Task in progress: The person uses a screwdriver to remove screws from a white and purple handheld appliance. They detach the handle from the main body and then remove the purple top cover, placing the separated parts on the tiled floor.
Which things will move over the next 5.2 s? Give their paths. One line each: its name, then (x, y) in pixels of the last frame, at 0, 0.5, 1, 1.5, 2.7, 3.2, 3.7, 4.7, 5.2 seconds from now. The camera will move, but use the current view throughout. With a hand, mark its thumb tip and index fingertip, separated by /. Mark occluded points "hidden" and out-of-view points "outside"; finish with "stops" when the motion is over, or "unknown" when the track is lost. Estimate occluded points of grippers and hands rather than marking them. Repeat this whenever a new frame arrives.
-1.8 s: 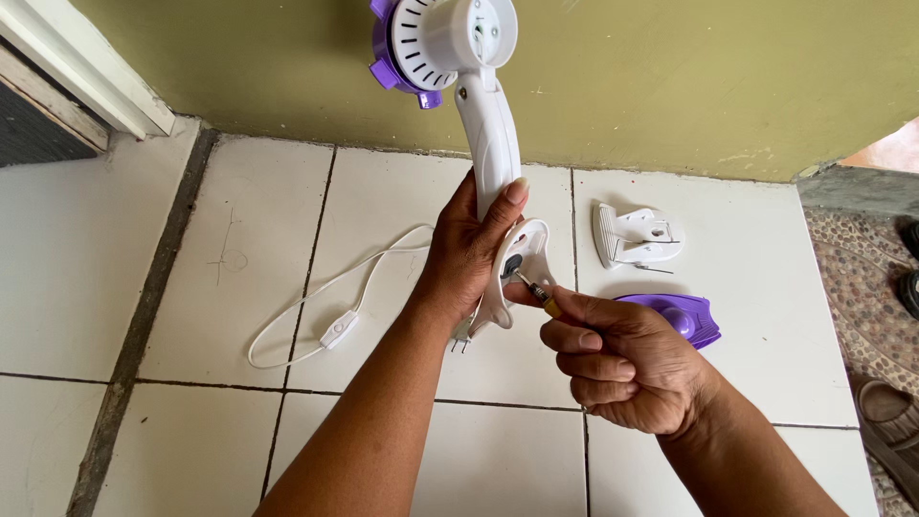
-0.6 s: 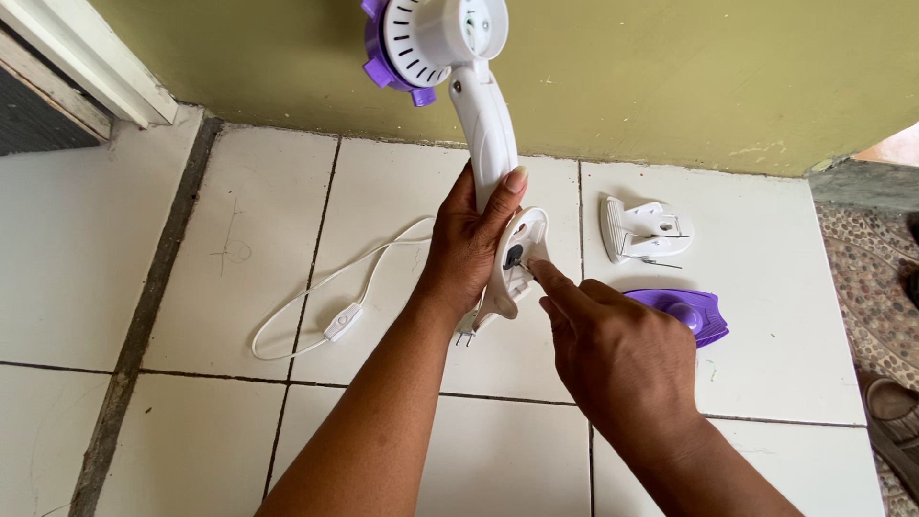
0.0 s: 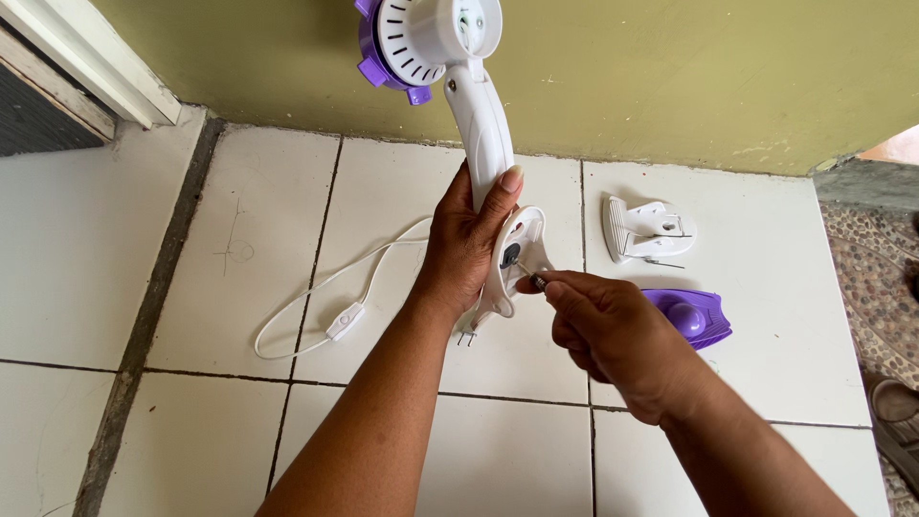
white and purple appliance body: (471, 92) (463, 100) (469, 100) (466, 98) (464, 107) (473, 105) (463, 110) (443, 105) (438, 106)
red and yellow screwdriver: (541, 283) (553, 298) (540, 278) (556, 300) (575, 286) (559, 284) (553, 283) (574, 288) (562, 288)
left hand: (515, 170)/(520, 174) (507, 173)/(510, 184) (516, 176)/(515, 175) (515, 172)/(517, 179) (520, 175)/(520, 176) (525, 179)/(524, 178) (518, 175)/(519, 174) (493, 165)/(508, 171) (488, 164)/(503, 172)
right hand: (557, 287)/(531, 288) (569, 280)/(538, 285) (551, 284)/(535, 275) (567, 279)/(532, 307) (559, 293)/(585, 290) (559, 285)/(581, 325) (551, 290)/(595, 315) (587, 280)/(563, 271) (573, 288)/(556, 290)

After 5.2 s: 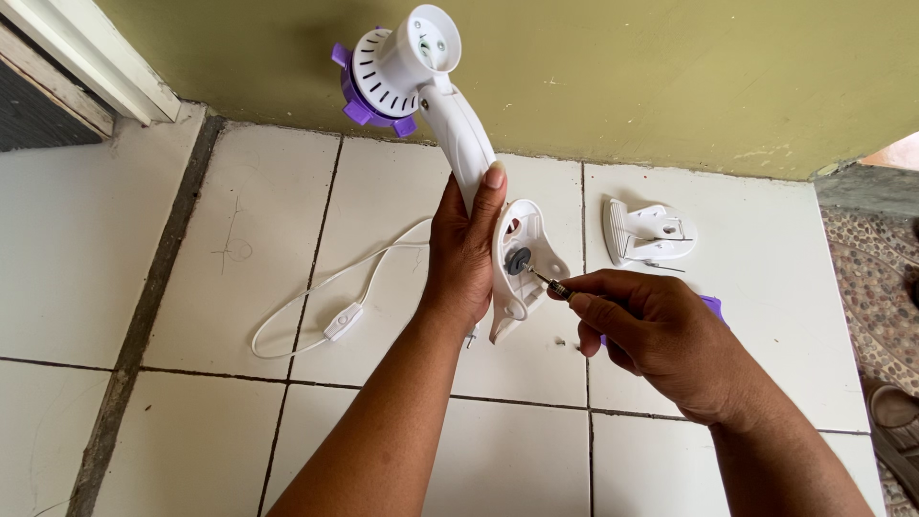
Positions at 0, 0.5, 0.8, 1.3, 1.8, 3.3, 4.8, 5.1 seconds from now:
white and purple appliance body: (444, 108) (427, 114) (413, 118) (429, 117) (416, 108) (415, 92) (502, 146) (526, 168)
red and yellow screwdriver: (566, 294) (584, 292) (626, 295) (572, 304) (571, 308) (529, 388) stops
white ribbed plastic clamp shell: (521, 266) (508, 258) (498, 254) (500, 258) (495, 252) (506, 205) (735, 284) (743, 248)
black round washer with screw: (518, 261) (540, 260) (584, 273) (553, 308) stops
left hand: (493, 169)/(508, 176) (471, 166)/(485, 154) (454, 167)/(466, 155) (467, 165)/(482, 158) (446, 149)/(460, 134) (478, 133)/(501, 143) (537, 243)/(527, 181) (547, 277)/(543, 210)
right hand: (578, 296)/(560, 296) (603, 303)/(578, 301) (629, 300)/(623, 302) (579, 307)/(569, 310) (573, 322)/(569, 316) (516, 259)/(561, 165) (753, 253)/(784, 293) (715, 249)/(762, 258)

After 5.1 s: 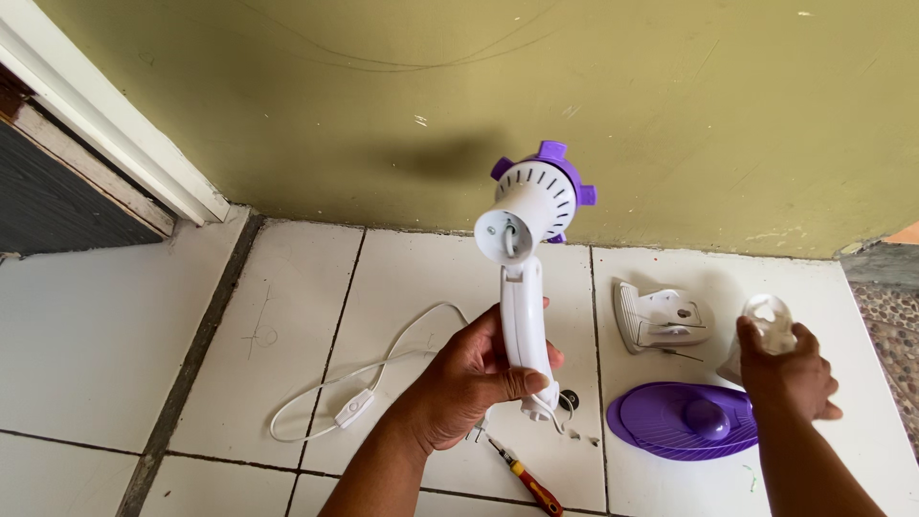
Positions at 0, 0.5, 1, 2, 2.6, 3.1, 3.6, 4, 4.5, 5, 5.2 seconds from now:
white and purple appliance body: (523, 273) (546, 276) (578, 296) (596, 331) (528, 338) (540, 306) (550, 297) (453, 292) (431, 271) (411, 270) (415, 264)
white ribbed plastic clamp shell: (762, 330) (737, 339) stops
left hand: (545, 380)/(544, 307) (574, 386)/(559, 306) (622, 419)/(573, 311) (523, 342)/(569, 349) (502, 334)/(511, 313) (523, 332)/(499, 277) (541, 330)/(522, 284) (479, 296)/(496, 294) (458, 275)/(473, 276) (443, 270)/(449, 264) (453, 268)/(440, 251)
right hand: (740, 326)/(794, 333) (725, 297)/(737, 286) (574, 345)/(614, 272) (580, 370)/(637, 310) (541, 386)/(558, 309) (563, 368)/(532, 349) (603, 345)/(548, 352) (551, 388)/(556, 384) (485, 484)/(525, 432) (498, 462)/(530, 409) (537, 431)/(527, 390)

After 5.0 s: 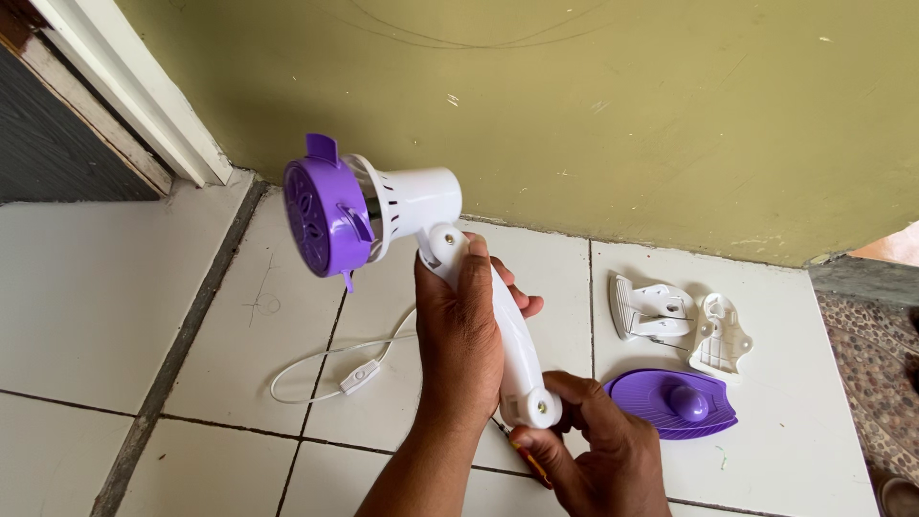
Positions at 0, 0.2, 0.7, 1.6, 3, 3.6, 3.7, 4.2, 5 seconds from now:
white and purple appliance body: (441, 244) (445, 238) (490, 218) (457, 251) (425, 217) (480, 220) (482, 220) (514, 220) (592, 270)
red and yellow screwdriver: (531, 462) (531, 462) (531, 462) (531, 462) (522, 454) (585, 372) (583, 386) (529, 434) (547, 439)
left hand: (479, 245)/(478, 241) (493, 242)/(472, 227) (544, 273)/(517, 248) (516, 277)/(473, 250) (437, 246)/(447, 217) (462, 266)/(498, 241) (446, 258)/(503, 257) (439, 262)/(517, 275) (558, 311)/(587, 271)
right hand: (511, 434)/(542, 386) (552, 406)/(537, 369) (620, 356)/(564, 350) (529, 390)/(559, 392) (515, 486)/(532, 440) (604, 392)/(578, 365) (596, 405)/(570, 371) (541, 454)/(516, 409) (550, 420)/(535, 463)

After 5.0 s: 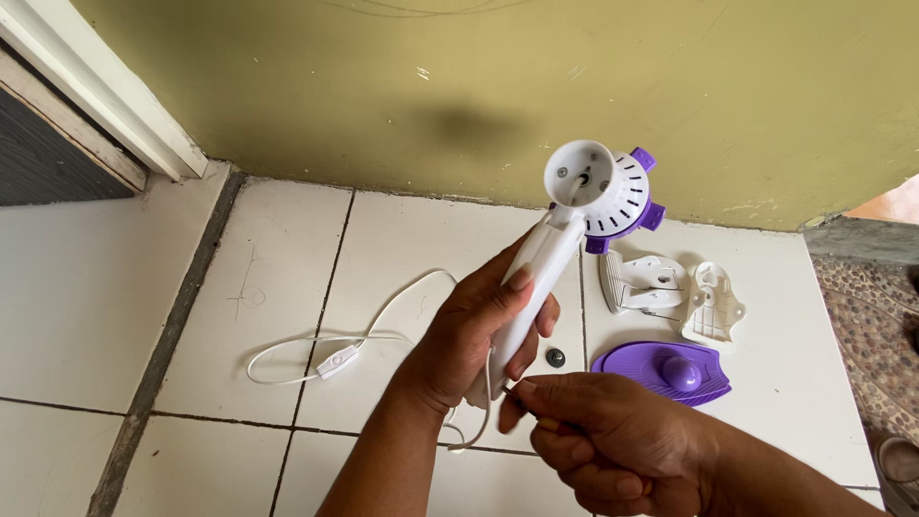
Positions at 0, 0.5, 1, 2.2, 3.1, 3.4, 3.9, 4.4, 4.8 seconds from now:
white and purple appliance body: (561, 230) (539, 227) (517, 208) (556, 220) (502, 202) (561, 225) (539, 253) (549, 262) (564, 267)
red and yellow screwdriver: (523, 402) (517, 383) (536, 383) (529, 391) (617, 303) (664, 270) (607, 317) (582, 316) (590, 331)
left hand: (526, 271)/(560, 232) (526, 259)/(539, 214) (507, 243)/(531, 212) (531, 264)/(562, 232) (472, 247)/(502, 276) (522, 274)/(562, 282) (548, 299)/(533, 253) (548, 303)/(542, 257) (551, 318)/(549, 251)
right hand: (525, 383)/(512, 427) (531, 405)/(533, 392) (541, 364)/(532, 401) (549, 392)/(547, 432) (594, 310)/(596, 330) (671, 281)/(639, 283) (620, 328)/(601, 294) (592, 334)/(573, 298) (592, 336)/(564, 315)

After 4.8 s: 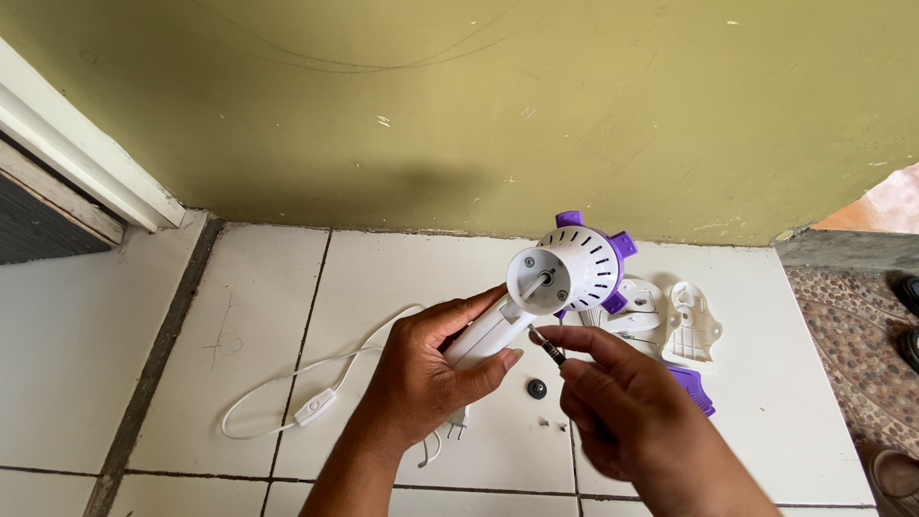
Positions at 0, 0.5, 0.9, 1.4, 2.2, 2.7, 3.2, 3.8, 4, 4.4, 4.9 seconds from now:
white and purple appliance body: (526, 304) (553, 333) (546, 327) (534, 313) (541, 312) (553, 321) (557, 315) (573, 324) (550, 312) (538, 313) (527, 309)
red and yellow screwdriver: (564, 365) (589, 404) (553, 362) (590, 382) (591, 360) (597, 357) (606, 356) (646, 366) (635, 359) (625, 356) (626, 348)
left hand: (515, 360)/(510, 288) (518, 389)/(539, 304) (503, 388)/(524, 306) (516, 366)/(519, 288) (532, 365)/(530, 296) (551, 376)/(538, 318) (550, 382)/(532, 320) (554, 397)/(537, 338) (548, 381)/(518, 318) (545, 384)/(511, 305) (536, 386)/(505, 308)
right hand: (561, 373)/(534, 351) (583, 364)/(573, 410) (547, 365)/(553, 401) (592, 356)/(547, 368) (578, 372)/(574, 334) (606, 350)/(602, 374) (607, 370)/(617, 360) (639, 384)/(648, 359) (642, 380)/(648, 348) (678, 339)/(650, 342) (633, 367)/(644, 338)

